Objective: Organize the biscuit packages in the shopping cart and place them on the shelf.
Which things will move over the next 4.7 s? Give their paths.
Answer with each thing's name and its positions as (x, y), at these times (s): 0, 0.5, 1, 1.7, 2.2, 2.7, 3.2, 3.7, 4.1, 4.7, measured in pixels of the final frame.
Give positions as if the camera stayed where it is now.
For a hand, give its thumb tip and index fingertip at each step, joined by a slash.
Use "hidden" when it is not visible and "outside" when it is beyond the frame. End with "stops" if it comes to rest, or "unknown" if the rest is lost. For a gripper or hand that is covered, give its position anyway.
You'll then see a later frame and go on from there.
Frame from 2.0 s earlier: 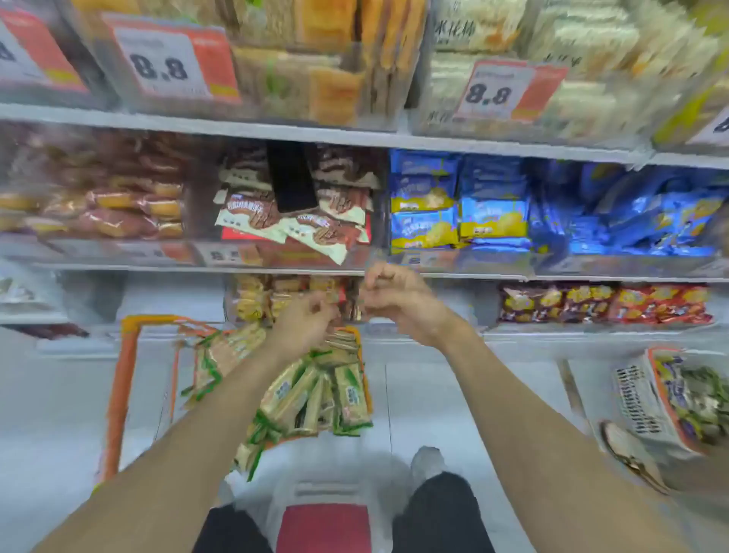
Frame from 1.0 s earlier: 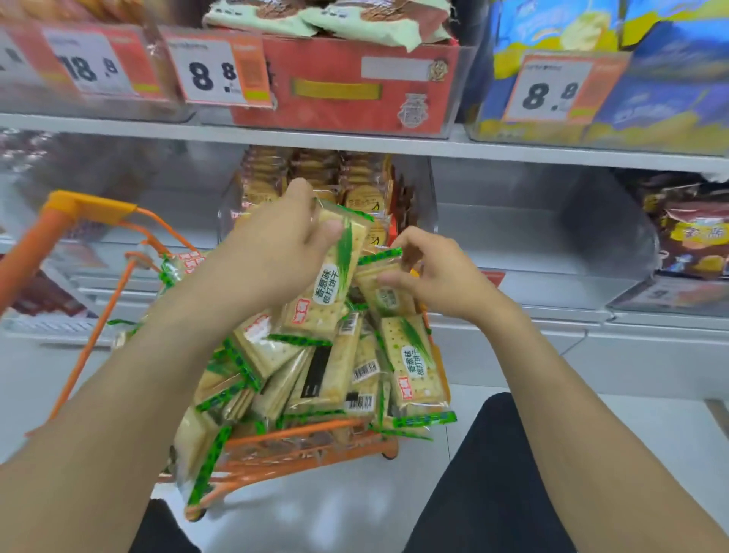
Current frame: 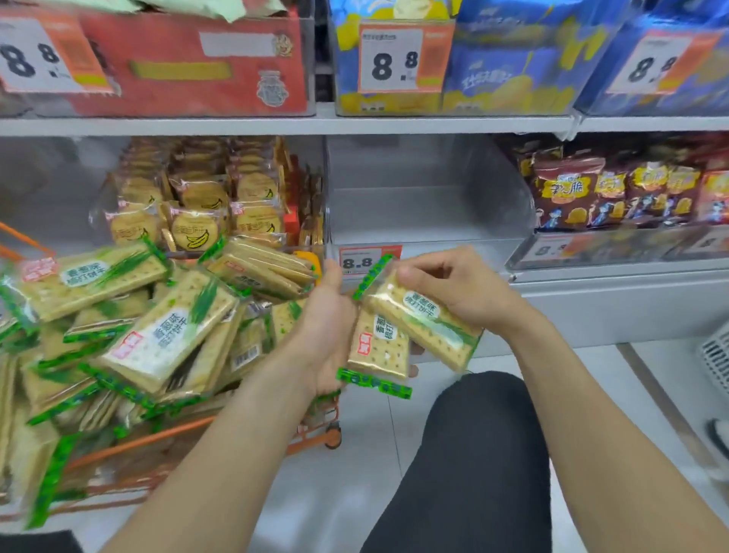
green-edged cracker packet: (379, 342) (403, 294) (380, 293) hidden hidden hidden hidden hidden hidden hidden
green-edged cracker packet: (421, 314) (428, 248) (405, 242) (370, 184) (359, 182) (363, 184) (370, 203) stops
green-edged cracker packet: (288, 322) (288, 322) (288, 322) (288, 322) (288, 322) (288, 322) (288, 322) (303, 333) (330, 310) (361, 230)
green-edged cracker packet: (165, 333) (165, 333) (165, 333) (165, 333) (165, 333) (165, 333) (165, 333) (209, 292) (244, 259) (297, 209)
left hand: (345, 259)/(408, 295) (411, 243)/(409, 249) (396, 259)/(403, 255) (358, 220)/(333, 192) (345, 229)/(329, 187) (354, 213)/(335, 190) (271, 280)/(280, 254) (282, 275)/(274, 248) (270, 250)/(275, 246) (284, 185)/(277, 189)
right hand: (397, 274)/(387, 275) (455, 273)/(434, 240) (419, 237)/(397, 233) (372, 188)/(378, 185) (369, 183)/(384, 182) (395, 168)/(395, 171) (349, 275)/(342, 276) (319, 359)/(289, 305) (362, 318)/(333, 296) (393, 247)/(361, 236)

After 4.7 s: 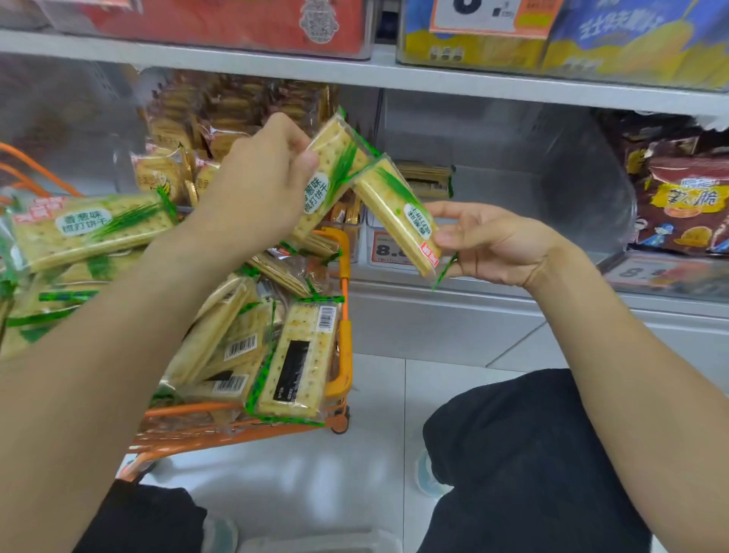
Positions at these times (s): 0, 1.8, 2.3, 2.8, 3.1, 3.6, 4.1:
green-edged cracker packet: (424, 180) (434, 173) (437, 162) (440, 150) hidden hidden hidden
green-edged cracker packet: (401, 217) (452, 205) (437, 187) (422, 172) (422, 174) (436, 169) (437, 173)
left hand: (315, 146)/(308, 150) (401, 181)/(420, 164) unknown
right hand: (438, 245)/(402, 222) (460, 222)/(480, 201) (445, 203)/(462, 192) (421, 177)/(444, 155) (417, 173)/(439, 158) (428, 181)/(438, 159) (432, 161)/(472, 155)

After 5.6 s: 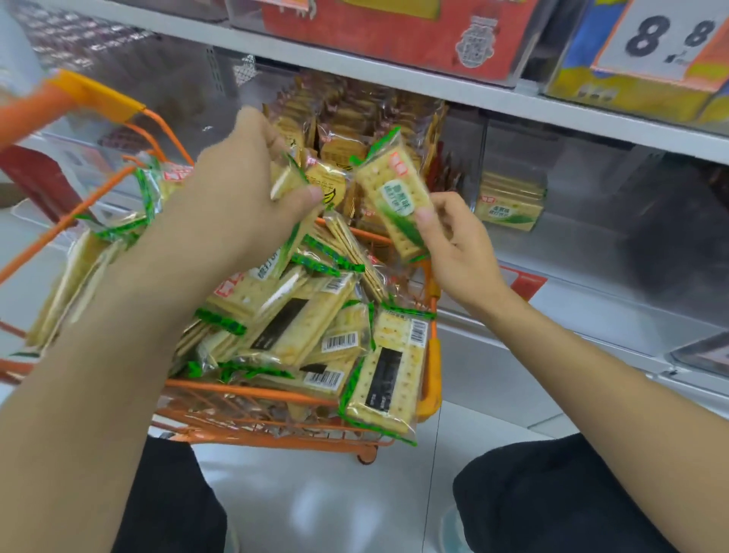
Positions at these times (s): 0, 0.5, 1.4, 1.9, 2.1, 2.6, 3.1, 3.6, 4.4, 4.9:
green-edged cracker packet: (396, 196) (374, 257) (465, 267) (539, 245) (554, 231) (506, 226) (497, 225) (507, 225) stops
green-edged cracker packet: (267, 257) (319, 234) (453, 223) (480, 230) hidden hidden hidden hidden hidden hidden
green-edged cracker packet: hidden hidden hidden hidden hidden hidden hidden hidden (355, 250) (369, 226)
left hand: (324, 180)/(279, 142) (337, 133)/(383, 173) (478, 251)/(430, 244) (490, 229)/(457, 202) (498, 213)/(468, 186) (465, 208)/(463, 169) (465, 209)/(469, 174) (497, 185)/(489, 175) (337, 275)/(349, 233) (336, 245)/(347, 205)
right hand: (419, 206)/(414, 211) (405, 265)/(397, 226) (475, 264)/(479, 196) (555, 257)/(548, 225) (551, 248)/(571, 218) (497, 224)/(559, 203) (487, 221)/(549, 197) (539, 193)/(540, 189) (359, 289)/(361, 244) (388, 228)/(381, 214)

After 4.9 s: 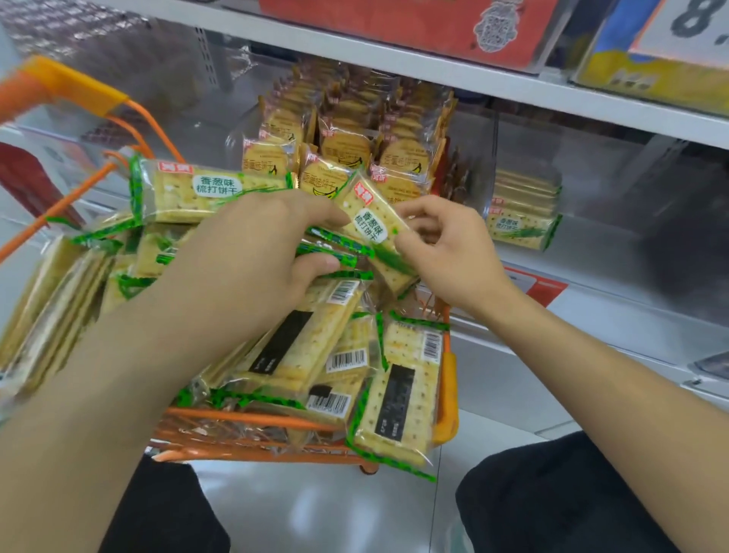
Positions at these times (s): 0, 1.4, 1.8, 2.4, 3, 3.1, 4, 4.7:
green-edged cracker packet: (376, 228) (453, 247) (473, 252) (489, 250) (515, 278) (506, 281) hidden hidden
green-edged cracker packet: (330, 249) (335, 221) (461, 219) (499, 208) (556, 215) (542, 236) (563, 225) (504, 235)
left hand: (341, 250)/(352, 205) (367, 216)/(342, 199) (383, 242)/(394, 231) (493, 177)/(467, 212) (509, 316)/(497, 258) (498, 301)/(499, 260) (546, 173)/(512, 145) (490, 189)/(481, 171)
right hand: (397, 230)/(389, 214) (484, 222)/(439, 232) (501, 219)/(470, 235) (539, 237)/(506, 213) (595, 192)/(552, 191) (581, 208)/(547, 207) (584, 244)/(582, 216) (497, 246)/(525, 179)

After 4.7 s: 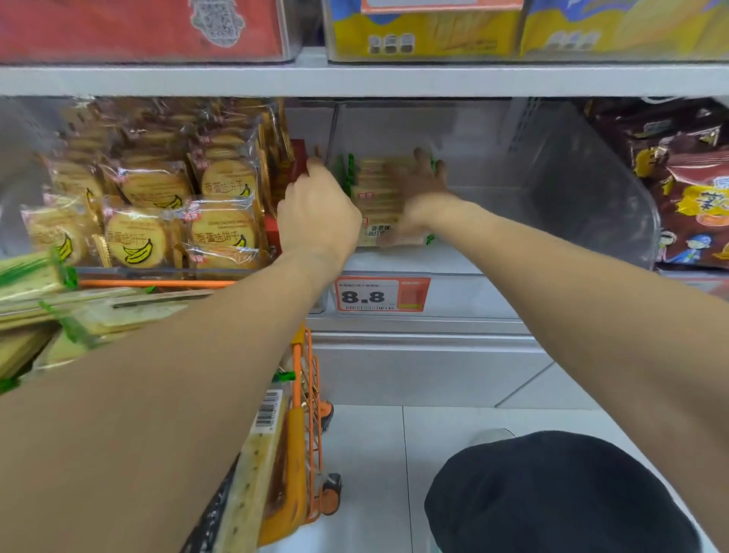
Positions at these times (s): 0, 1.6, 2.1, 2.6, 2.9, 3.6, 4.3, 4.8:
green-edged cracker packet: (387, 228) (368, 239) (368, 239) (368, 239) hidden hidden hidden hidden
green-edged cracker packet: (245, 473) (245, 473) (243, 464) (262, 362) (288, 287) (191, 311) (248, 335) (317, 400)
green-edged cracker packet: (48, 478) (48, 478) (70, 438) (96, 390) (159, 381) (220, 414) (216, 423) (244, 492)
left hand: (331, 192)/(320, 174) (243, 368)/(203, 370) unknown
right hand: (378, 243)/(391, 164) (232, 404)/(238, 373) (232, 450)/(214, 361) (212, 340)/(253, 307) (290, 225)/(291, 253) (316, 314)/(204, 284) (298, 332)/(273, 285) (349, 354)/(314, 298)

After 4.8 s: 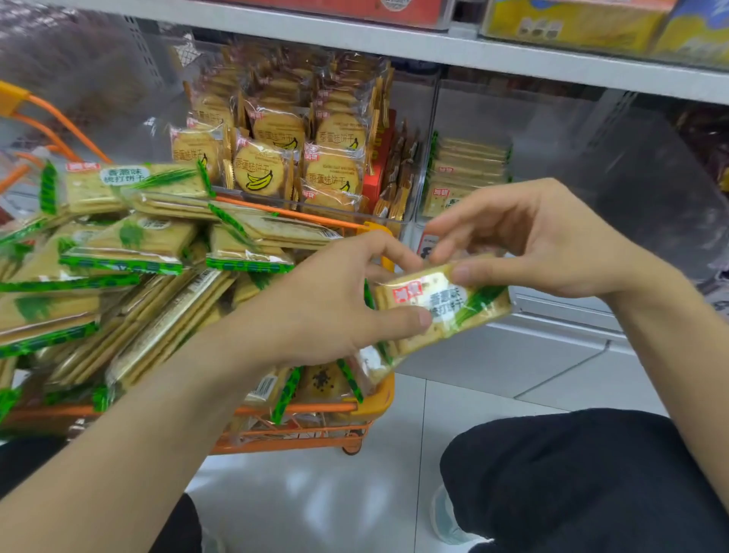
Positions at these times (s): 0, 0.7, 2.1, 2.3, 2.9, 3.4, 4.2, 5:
green-edged cracker packet: (439, 303) (496, 241) (459, 215) (457, 214) (457, 214) (457, 214) hidden hidden
green-edged cracker packet: (374, 359) (432, 194) hidden hidden hidden hidden hidden hidden
green-edged cracker packet: hidden hidden hidden hidden (294, 234) (332, 185) (338, 160) (373, 176)
green-edged cracker packet: hidden hidden hidden hidden (250, 261) (263, 234) (254, 167) (308, 210)
left hand: (439, 320)/(428, 269) (468, 207)/(443, 174) (432, 173)/(409, 173) (378, 163)/(357, 172) (264, 286)/(257, 205) (279, 248)/(254, 186) (188, 121)/(197, 131) (290, 206)/(289, 193)
right hand: (457, 280)/(431, 233) (497, 262)/(473, 216) (443, 201)/(455, 170) (455, 195)/(437, 198) (317, 252)/(291, 220) (348, 206)/(347, 201) (335, 173)/(299, 180) (374, 173)/(361, 193)

